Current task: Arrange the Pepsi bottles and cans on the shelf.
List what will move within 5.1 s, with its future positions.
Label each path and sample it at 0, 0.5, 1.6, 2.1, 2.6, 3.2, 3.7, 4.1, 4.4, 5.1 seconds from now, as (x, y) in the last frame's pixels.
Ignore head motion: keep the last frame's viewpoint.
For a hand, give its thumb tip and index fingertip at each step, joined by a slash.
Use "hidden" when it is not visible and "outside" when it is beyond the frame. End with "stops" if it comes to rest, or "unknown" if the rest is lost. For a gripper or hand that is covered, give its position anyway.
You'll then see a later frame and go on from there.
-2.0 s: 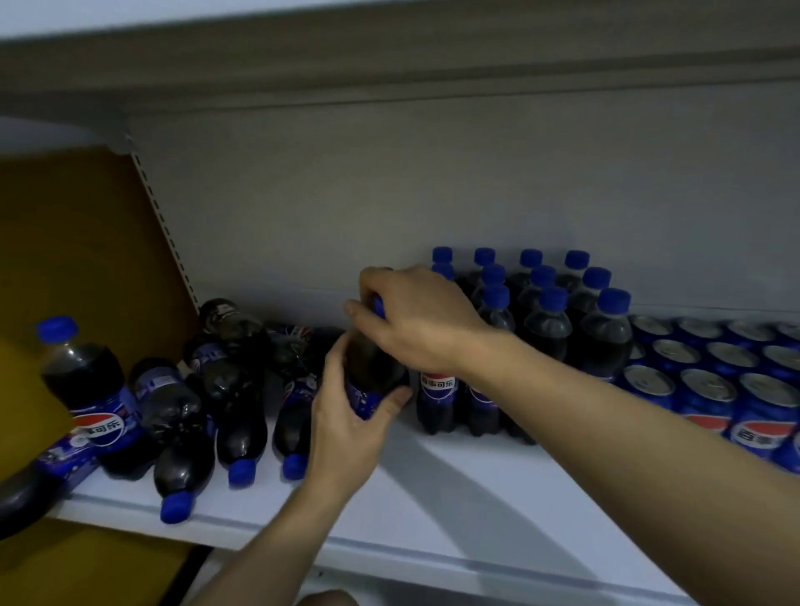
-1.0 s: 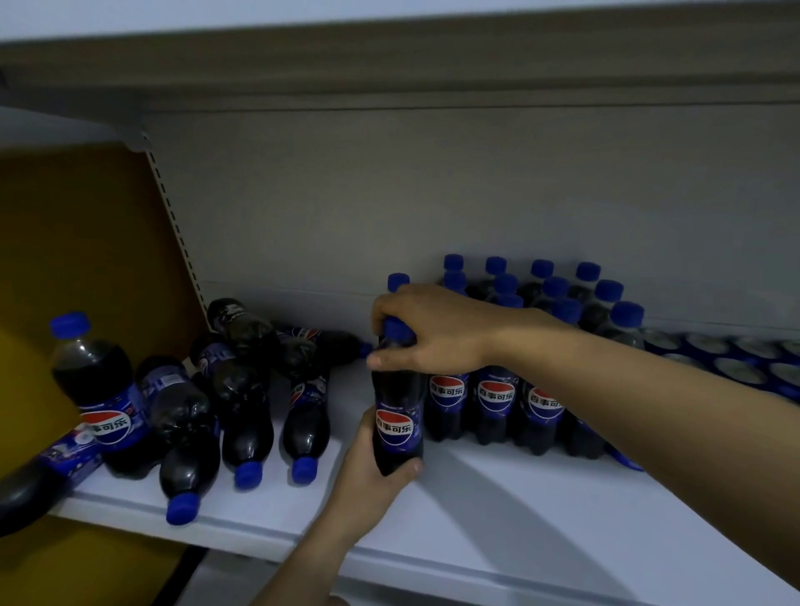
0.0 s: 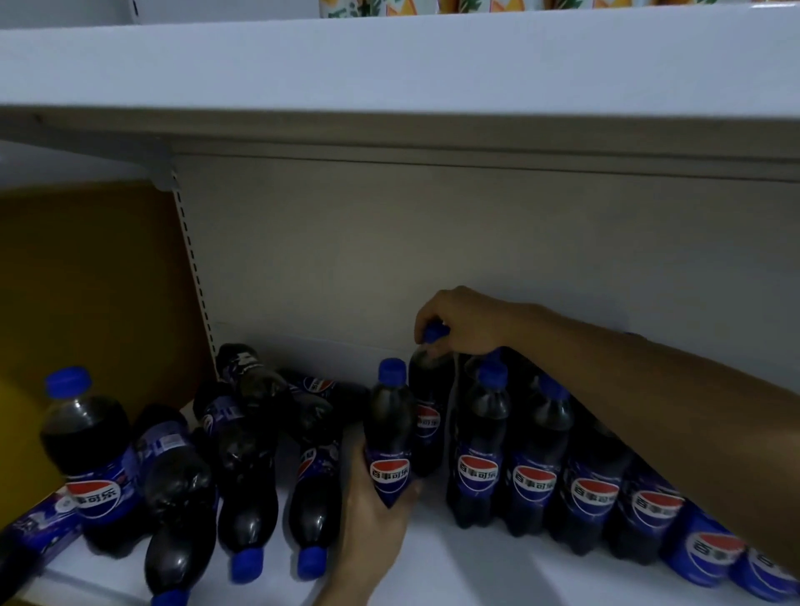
Pepsi bottle with blue cap: (390, 440) (389, 425) (435, 395) (436, 398) (426, 442) stops
Pepsi bottle with blue cap: (430, 400) (432, 371) hidden hidden (435, 336) stops
Pepsi bottle with blue cap: (254, 379) (254, 379) (254, 379) (254, 379) (254, 379) (254, 379) (312, 395) (347, 400) (362, 411) (327, 425)
Pepsi bottle with blue cap: (229, 427) (229, 427) (229, 427) (229, 427) (229, 427) (229, 427) (213, 406) (225, 405) (229, 417) (229, 417)
left hand: (420, 493)/(379, 424) (420, 486)/(379, 420) (416, 436)/(430, 438) (422, 465)/(418, 409) (345, 451)/(361, 419) (247, 457)/(265, 413) (283, 438)/(283, 387) (284, 428)/(287, 401) (322, 389)/(331, 393) (345, 433)/(330, 392)
right hand: (423, 355)/(418, 341) (429, 340)/(425, 325) (442, 357)/(423, 347) (431, 353)/(422, 340) (404, 400)/(395, 379) (277, 442)/(303, 389) (321, 406)/(336, 394) (348, 418)/(377, 395) (360, 447)/(404, 412) (340, 472)/(353, 425)

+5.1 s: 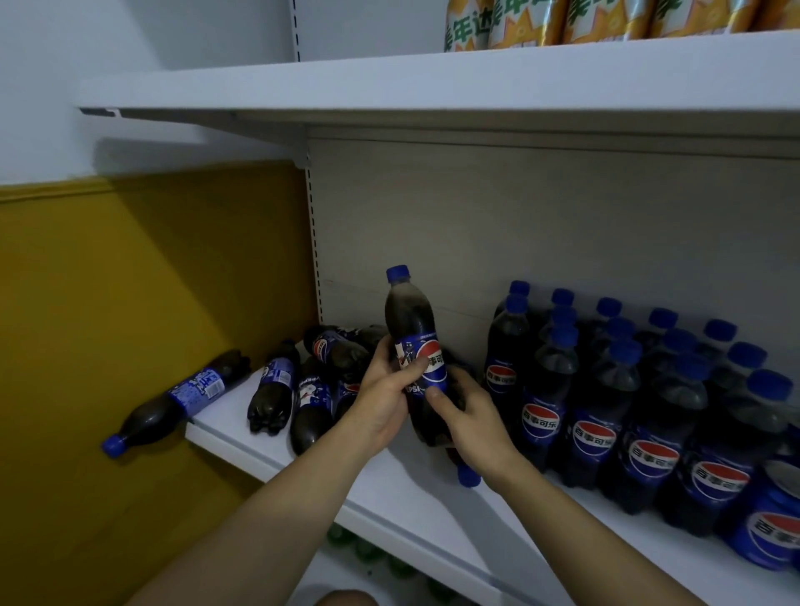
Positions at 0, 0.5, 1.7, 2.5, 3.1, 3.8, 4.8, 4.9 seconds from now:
Pepsi bottle with blue cap: (419, 354) (451, 371) (498, 386) stops
Pepsi bottle with blue cap: (460, 457) (460, 457) (432, 405) (447, 433) (447, 433) (434, 414) (447, 372) (453, 363)
left hand: (432, 361)/(420, 333) (468, 392)/(459, 351) (435, 454)/(447, 419) (485, 430)/(478, 390) (499, 419)/(488, 384) (436, 451)/(440, 385) (456, 422)/(449, 380) (450, 427)/(450, 385)
right hand: (425, 392)/(436, 362) (452, 292)/(461, 258) (483, 332)/(508, 319) (520, 322)/(534, 315) (545, 366)/(547, 329) (533, 324)/(526, 294) (441, 327)/(450, 314) (448, 320)/(454, 308)

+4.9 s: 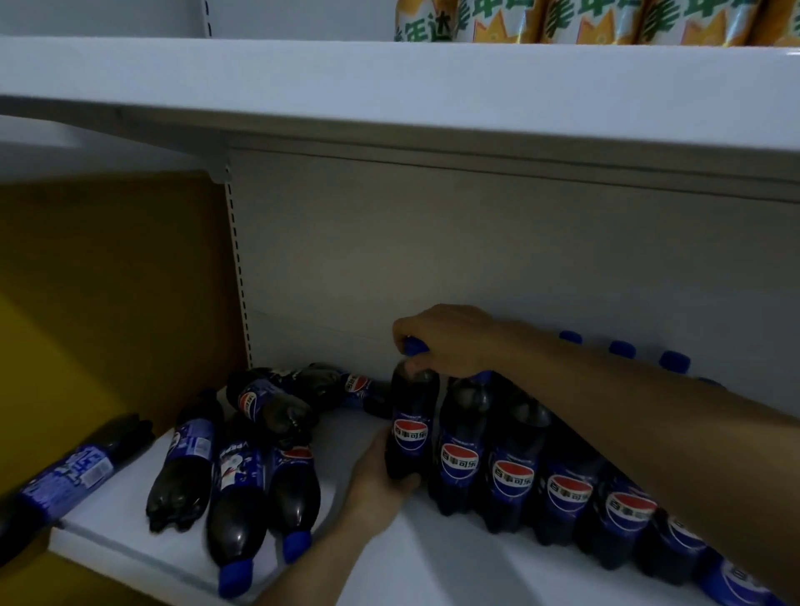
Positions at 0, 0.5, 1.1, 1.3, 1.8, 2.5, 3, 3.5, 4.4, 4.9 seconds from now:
Pepsi bottle with blue cap: (411, 415) (429, 380) (427, 383) (427, 382) (424, 369) hidden hidden hidden (429, 370) (430, 370)
Pepsi bottle with blue cap: (352, 389) (352, 389) (355, 386) (345, 384) (355, 351) (409, 397) (408, 396) (423, 392) (392, 394) (394, 394)
left hand: (409, 484)/(406, 435) (420, 437)/(417, 411) (407, 411)/(412, 387) (385, 398)/(390, 380) (365, 336)/(367, 323) (406, 381)/(409, 347) (427, 433)/(410, 378) (416, 432)/(413, 407) (395, 431)/(383, 395) (400, 433)/(385, 396)
right hand: (405, 366)/(410, 351) (425, 339)/(423, 327) (428, 343)/(427, 331) (426, 340)/(429, 330) (424, 331)/(432, 320) (411, 340)/(406, 335) (396, 356)/(406, 340) (416, 354)/(419, 336) (425, 328)/(436, 315) (434, 327)/(438, 311)

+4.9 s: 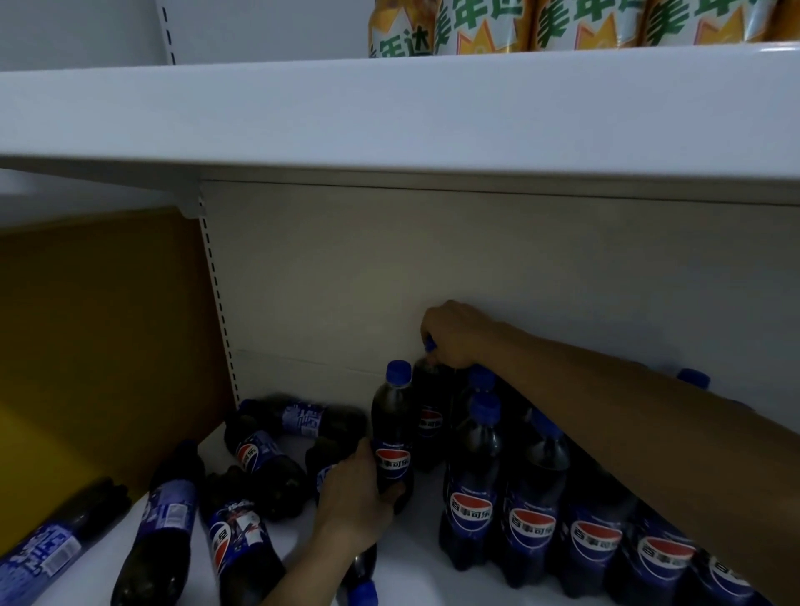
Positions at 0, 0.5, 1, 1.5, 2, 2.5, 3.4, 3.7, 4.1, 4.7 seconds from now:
Pepsi bottle with blue cap: (431, 404) (427, 359) (427, 359) (427, 359) (427, 359) hidden hidden hidden hidden hidden
Pepsi bottle with blue cap: (394, 437) (424, 430) (424, 439) (424, 439) (424, 439) hidden hidden hidden hidden hidden
Pepsi bottle with blue cap: (338, 500) (338, 500) (338, 500) (319, 537) (381, 510) (395, 490) (416, 472) stops
Pepsi bottle with blue cap: (239, 540) (239, 540) (239, 540) (239, 540) (239, 540) (239, 540) (239, 540) (239, 540) (242, 540) (342, 483)
left hand: (403, 478)/(384, 437) (429, 470)/(420, 445) (367, 485)/(382, 444) (317, 501)/(336, 481) (415, 569)/(384, 487) (411, 567)/(379, 499) (425, 546)/(404, 486) (327, 494)/(325, 443) (154, 546)/(181, 504) (349, 563)/(325, 494)
right hand: (432, 357)/(435, 339) (403, 322)/(427, 328) (396, 371)/(395, 371) outside/(330, 554) (348, 427)/(380, 429) (379, 437)/(418, 408) (410, 422)/(403, 382) (349, 445)/(340, 413) outside/(257, 558) (293, 437)/(320, 418)

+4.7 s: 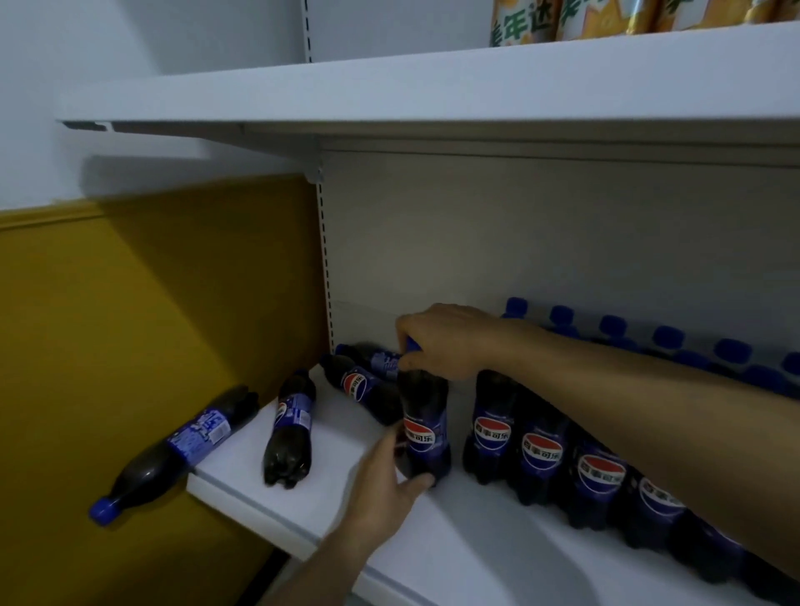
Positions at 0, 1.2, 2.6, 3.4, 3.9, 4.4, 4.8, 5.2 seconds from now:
Pepsi bottle with blue cap: (424, 416) (468, 355) stops
Pepsi bottle with blue cap: (365, 387) (365, 387) (368, 384) (434, 380) (451, 360) stops
Pepsi bottle with blue cap: (291, 427) (291, 427) (329, 404) (366, 397) (366, 397) (366, 397) (369, 405) (372, 425)
left hand: (429, 477)/(411, 420) (464, 396)/(457, 369) (359, 411)/(365, 408) (433, 385)/(434, 357) (458, 411)/(452, 383) (465, 413)/(458, 383) (402, 414)/(354, 369) (376, 470)/(372, 419)
right hand: (398, 361)/(418, 351) (470, 311)/(472, 296) (376, 410)/(390, 405) (420, 328)/(438, 328) (451, 323)/(449, 315) (461, 328)/(468, 319) (430, 339)/(411, 308) (369, 366)/(375, 340)

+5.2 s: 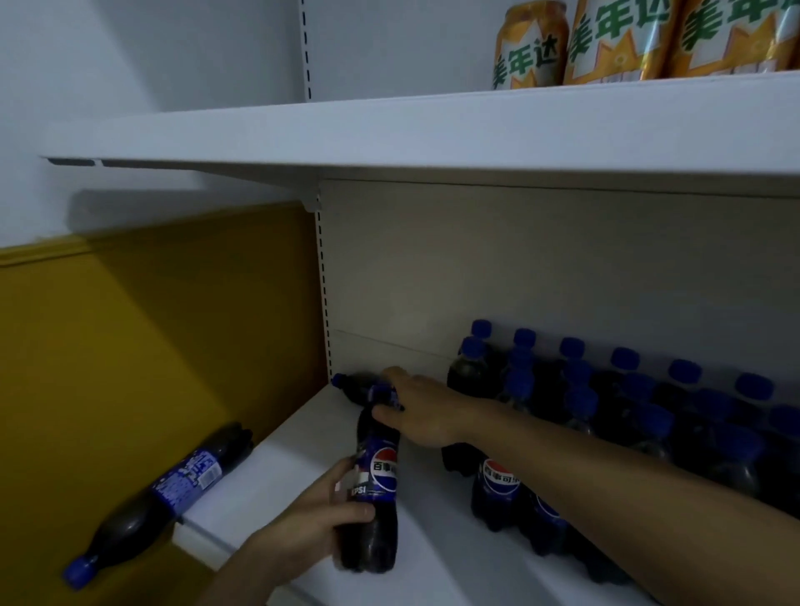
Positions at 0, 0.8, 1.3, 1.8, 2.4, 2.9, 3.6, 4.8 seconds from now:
Pepsi bottle with blue cap: (374, 481) (449, 449) (452, 442) (443, 425) stops
Pepsi bottle with blue cap: (362, 387) (362, 387) (362, 387) (362, 387) (381, 397) (354, 413) (363, 416) (433, 376)
left hand: (377, 524)/(373, 463) (452, 514)/(439, 458) (452, 503)/(443, 451) (366, 440)/(361, 413) (292, 430)/(295, 412) (337, 457)/(320, 419) (382, 464)/(353, 417) (433, 421)/(421, 395)
right hand: (370, 408)/(376, 377) (426, 392)/(461, 373) (431, 385)/(456, 374) (383, 374)/(395, 355) (382, 412)/(394, 384) (328, 418)/(353, 375) (346, 363)/(365, 354) (427, 330)/(446, 318)

